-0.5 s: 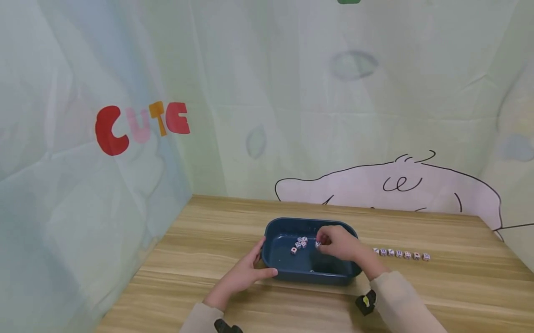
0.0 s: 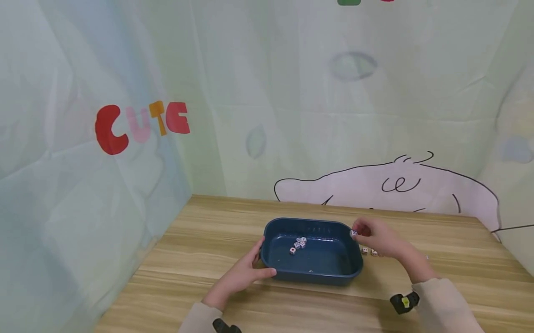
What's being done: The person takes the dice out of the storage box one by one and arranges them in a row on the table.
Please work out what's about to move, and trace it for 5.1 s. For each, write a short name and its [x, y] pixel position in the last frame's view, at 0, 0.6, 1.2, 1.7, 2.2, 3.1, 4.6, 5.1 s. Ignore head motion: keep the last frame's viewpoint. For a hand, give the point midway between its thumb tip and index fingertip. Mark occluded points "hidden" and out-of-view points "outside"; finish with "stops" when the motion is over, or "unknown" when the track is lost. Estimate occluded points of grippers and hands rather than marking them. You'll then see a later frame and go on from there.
small white die: [353, 234] [406, 239] [436, 248] [436, 257] stops
right hand: [341, 235] [391, 239] [420, 247] [421, 256] [420, 259] [414, 241] [312, 230] [293, 238]

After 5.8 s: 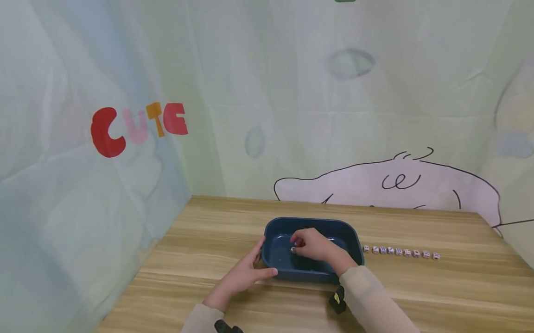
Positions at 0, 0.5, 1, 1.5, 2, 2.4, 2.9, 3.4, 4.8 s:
small white die: [293, 250] [293, 249] [294, 249] [294, 250] [298, 247] [314, 237] [349, 229] [407, 231] hidden
right hand: [281, 246] [281, 247] [282, 248] [282, 250] [286, 247] [302, 238] [336, 230] [390, 233] unknown

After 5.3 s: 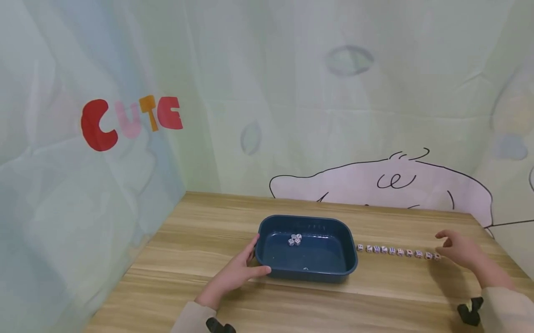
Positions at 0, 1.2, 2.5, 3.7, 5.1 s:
small white die: [297, 241] [297, 241] [297, 241] [297, 241] [359, 222]
right hand: [422, 239] [297, 223] [284, 236] [285, 240] [346, 224]

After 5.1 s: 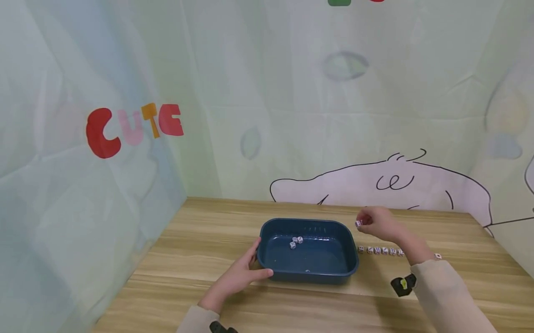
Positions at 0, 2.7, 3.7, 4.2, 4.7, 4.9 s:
small white die: [359, 223] [448, 258] stops

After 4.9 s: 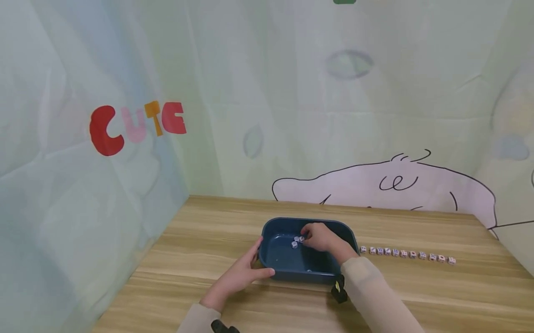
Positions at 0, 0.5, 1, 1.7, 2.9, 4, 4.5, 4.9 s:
small white die: [302, 239] [301, 238] [302, 242] [311, 239] [448, 245] [459, 259] stops
right hand: [292, 238] [292, 239] [291, 242] [300, 238] [431, 242] [444, 257] [436, 233] [380, 208]

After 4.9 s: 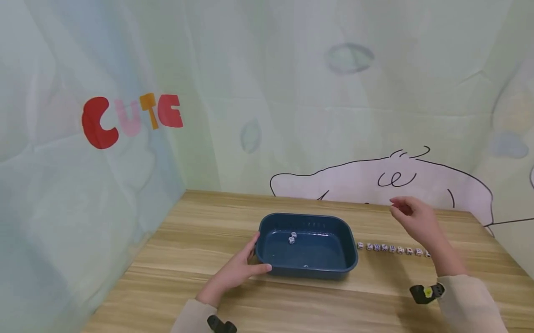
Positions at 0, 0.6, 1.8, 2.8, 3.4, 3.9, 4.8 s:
small white die: [291, 240] [291, 240] [292, 240] [296, 236] [354, 221] [434, 227] hidden
right hand: [378, 205] [309, 215] [281, 237] [286, 235] [341, 221] [419, 227] unknown

